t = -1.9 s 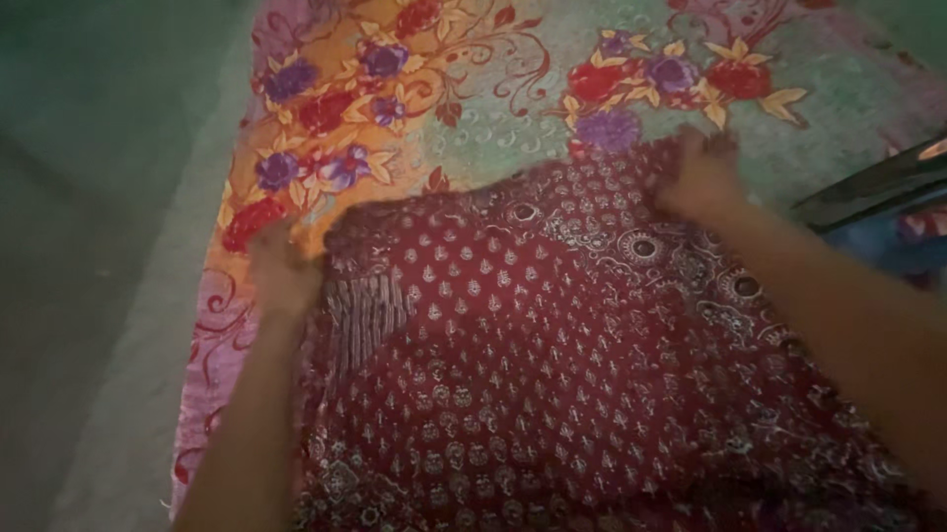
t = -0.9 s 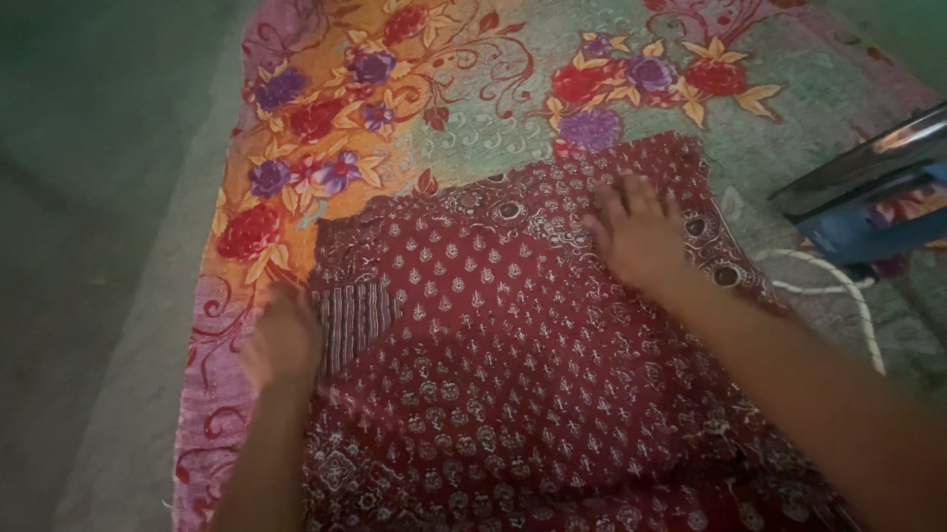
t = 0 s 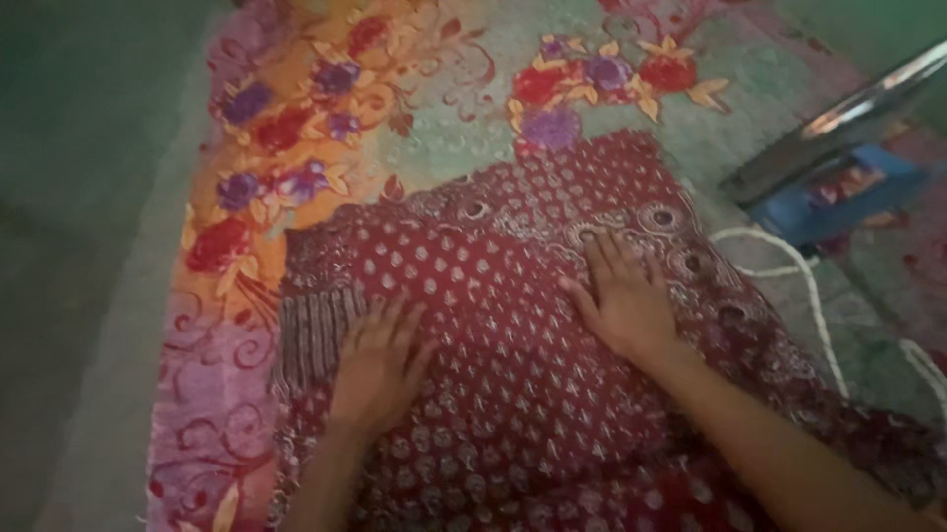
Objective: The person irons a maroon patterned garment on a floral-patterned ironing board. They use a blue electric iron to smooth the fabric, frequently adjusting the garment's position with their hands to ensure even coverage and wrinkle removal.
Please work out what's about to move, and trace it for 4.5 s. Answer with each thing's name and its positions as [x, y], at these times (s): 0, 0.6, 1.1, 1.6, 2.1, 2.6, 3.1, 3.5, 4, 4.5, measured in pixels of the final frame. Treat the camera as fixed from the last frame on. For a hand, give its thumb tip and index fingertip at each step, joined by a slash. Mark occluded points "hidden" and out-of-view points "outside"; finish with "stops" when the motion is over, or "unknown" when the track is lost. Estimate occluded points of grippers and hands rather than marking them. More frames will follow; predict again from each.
maroon patterned garment: [503, 384] [526, 402] stops
blue electric iron: [836, 160] [836, 160] [836, 160] [836, 160] [812, 148] [561, 366] [512, 346] [530, 461] [430, 411] [430, 531]
left hand: [420, 337]/[403, 298] [503, 363]/[486, 317] [521, 369]/[494, 325] [517, 371]/[493, 327] [508, 395]/[481, 345] [337, 493]/[296, 448] [319, 502]/[290, 453] [314, 519]/[290, 452] outside/[255, 476] outside/[249, 478]
right hand: [568, 282]/[595, 231] [584, 309]/[596, 260] [778, 247]/[829, 157] [840, 220]/[907, 171] [820, 115]/[838, 122] [519, 372]/[529, 340] [456, 352]/[486, 332] [469, 490]/[501, 468] [362, 425]/[391, 394] outside/[386, 527]

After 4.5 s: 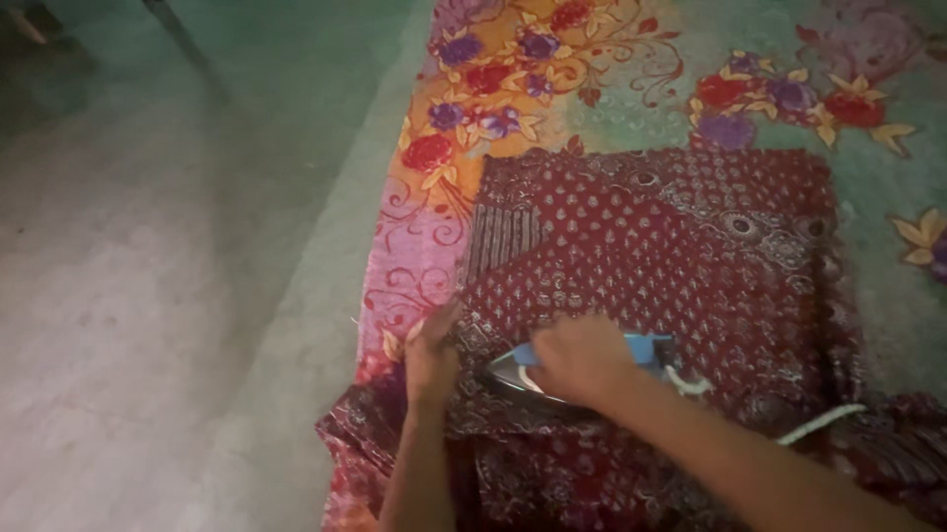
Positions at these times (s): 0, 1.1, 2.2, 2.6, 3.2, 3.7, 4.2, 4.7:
blue electric iron: [577, 372] [540, 343] [610, 270] [637, 319] [622, 302] [578, 243] [557, 262] [532, 216]
left hand: [440, 344]/[456, 302] [437, 319]/[431, 294] [491, 317]/[474, 275] [532, 325]/[502, 291] [490, 320]/[483, 282] [481, 313]/[475, 274] [488, 320]/[472, 300] [490, 320]/[472, 285]
right hand: [531, 371]/[555, 354] [499, 346]/[514, 336] [570, 251]/[589, 235] [596, 303]/[620, 293] [577, 283]/[606, 278] [530, 230]/[561, 218] [515, 253]/[534, 241] [497, 206]/[510, 194]

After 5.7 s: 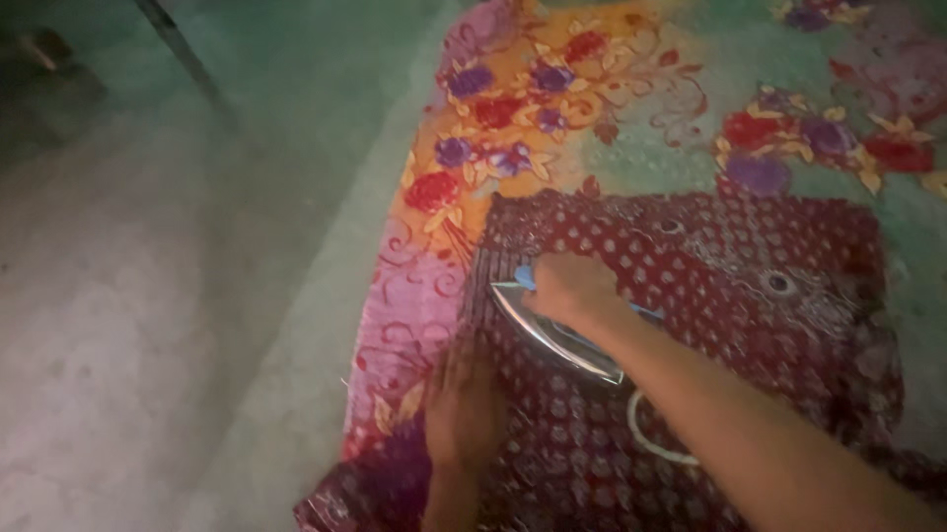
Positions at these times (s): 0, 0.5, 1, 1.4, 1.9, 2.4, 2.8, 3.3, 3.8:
blue electric iron: [571, 322] [570, 335] [594, 347] [585, 307] [564, 269] [576, 337] [570, 321] [554, 262] [556, 243]
left hand: [492, 386]/[478, 336] [484, 365]/[471, 323] [483, 365]/[474, 323] [483, 296]/[472, 271] [473, 253]/[468, 245] [467, 291]/[467, 264] [461, 267]/[462, 253] [475, 223]/[472, 221] [489, 304]/[473, 308]
right hand: [529, 299]/[549, 283] [544, 319]/[558, 295] [564, 323]/[575, 306] [559, 281]/[566, 262] [538, 239]/[543, 220] [527, 310]/[550, 307] [531, 291]/[550, 289] [532, 223]/[535, 217] [523, 232]/[534, 213]

